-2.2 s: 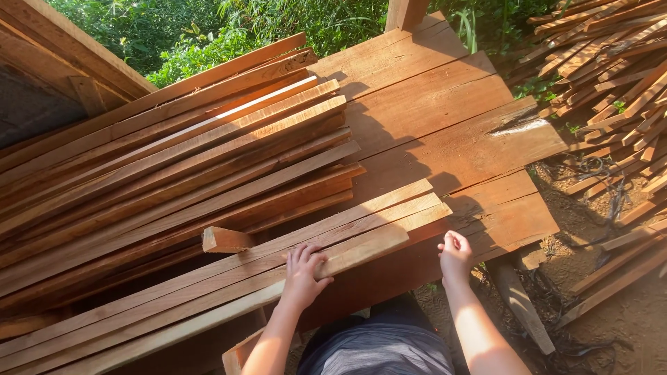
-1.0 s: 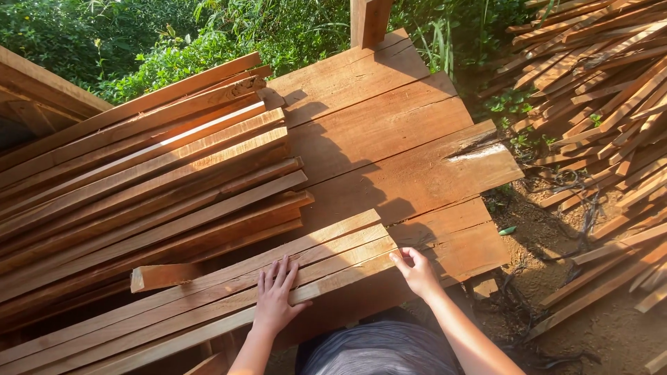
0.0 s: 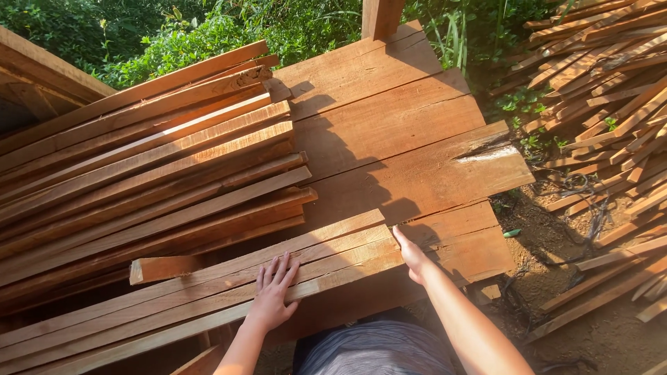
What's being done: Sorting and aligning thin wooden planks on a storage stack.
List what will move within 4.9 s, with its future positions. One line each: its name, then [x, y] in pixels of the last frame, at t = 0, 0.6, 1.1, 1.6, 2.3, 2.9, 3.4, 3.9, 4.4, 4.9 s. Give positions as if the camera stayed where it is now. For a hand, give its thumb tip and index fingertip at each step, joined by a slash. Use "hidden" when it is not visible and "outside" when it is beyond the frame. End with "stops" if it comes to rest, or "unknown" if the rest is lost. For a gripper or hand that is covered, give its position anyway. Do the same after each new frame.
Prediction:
long thin wooden plank with a pale edge: [214, 319] [209, 324] [212, 324] [218, 321] [227, 314] stops
right hand: [394, 228]/[392, 231] [413, 249]/[395, 250] [417, 259]/[398, 261] [414, 263]/[396, 262] [403, 267]/[371, 265] [370, 275]/[348, 276] [392, 247]/[394, 251] [392, 250]/[397, 254] [408, 213]/[396, 208] [371, 216]/[382, 199]

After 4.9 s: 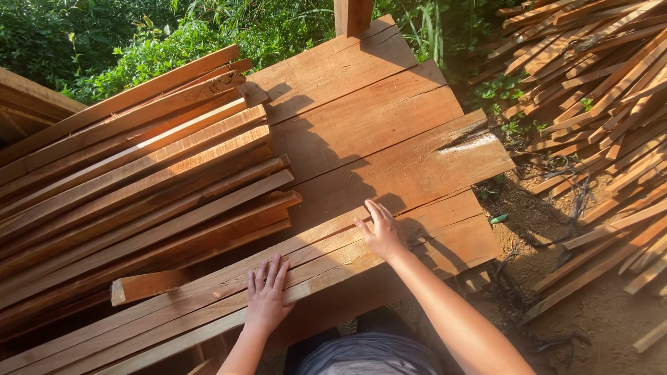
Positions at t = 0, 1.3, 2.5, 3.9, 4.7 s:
long thin wooden plank with a pale edge: [217, 326] [107, 362] [122, 359] [150, 349] [83, 364]
left hand: [291, 304]/[285, 262] [166, 353]/[140, 311] [162, 357]/[146, 311] [150, 362]/[146, 317] [99, 373]/[64, 343]
right hand: [356, 218]/[366, 200] [343, 288]/[355, 260] [284, 308]/[301, 287] [328, 286]/[336, 285] outside/[81, 343]

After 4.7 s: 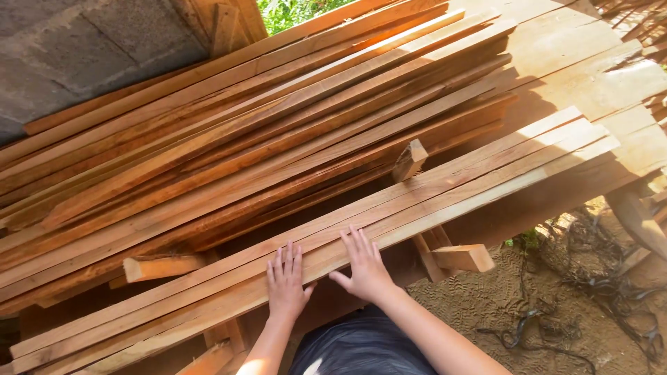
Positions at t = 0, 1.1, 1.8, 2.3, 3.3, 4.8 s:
long thin wooden plank with a pale edge: [325, 262] [315, 264] [321, 274] [327, 262] [346, 257] [417, 230]
left hand: [314, 284]/[296, 247] [304, 282]/[301, 264] [310, 291]/[302, 275] [307, 288]/[298, 271] [416, 227]/[390, 206] [478, 215]/[469, 185]
right hand: [333, 275]/[343, 231] [374, 250]/[366, 231] [373, 259]/[369, 243] [373, 256]/[370, 235] [534, 189]/[526, 192] [539, 183]/[528, 181]

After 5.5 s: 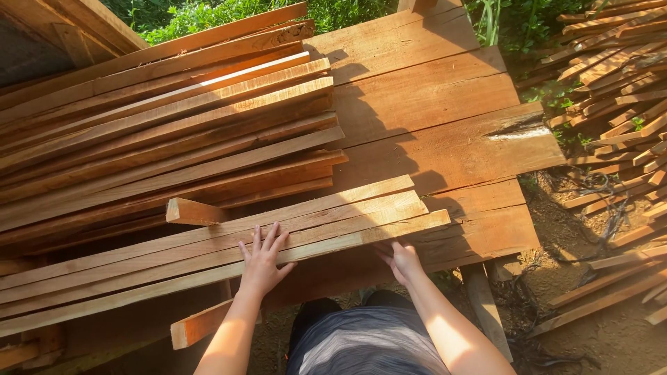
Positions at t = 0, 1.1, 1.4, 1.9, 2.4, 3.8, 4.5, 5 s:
long thin wooden plank with a pale edge: [214, 275] [246, 265] [244, 265] [213, 273] [208, 279] [191, 279] [143, 292] [138, 294]
left hand: [294, 265]/[289, 233] [292, 267]/[289, 234] [289, 267]/[288, 233] [288, 266]/[290, 232] [288, 269]/[289, 232] [286, 268]/[282, 228] [166, 301]/[148, 262] [162, 303]/[146, 265]
right hand: [389, 239]/[388, 235] [493, 218]/[486, 216] [484, 199]/[490, 197] [435, 209]/[441, 204] [427, 196]/[427, 203] [288, 274]/[278, 240] [284, 267]/[280, 231] [148, 293]/[148, 248]

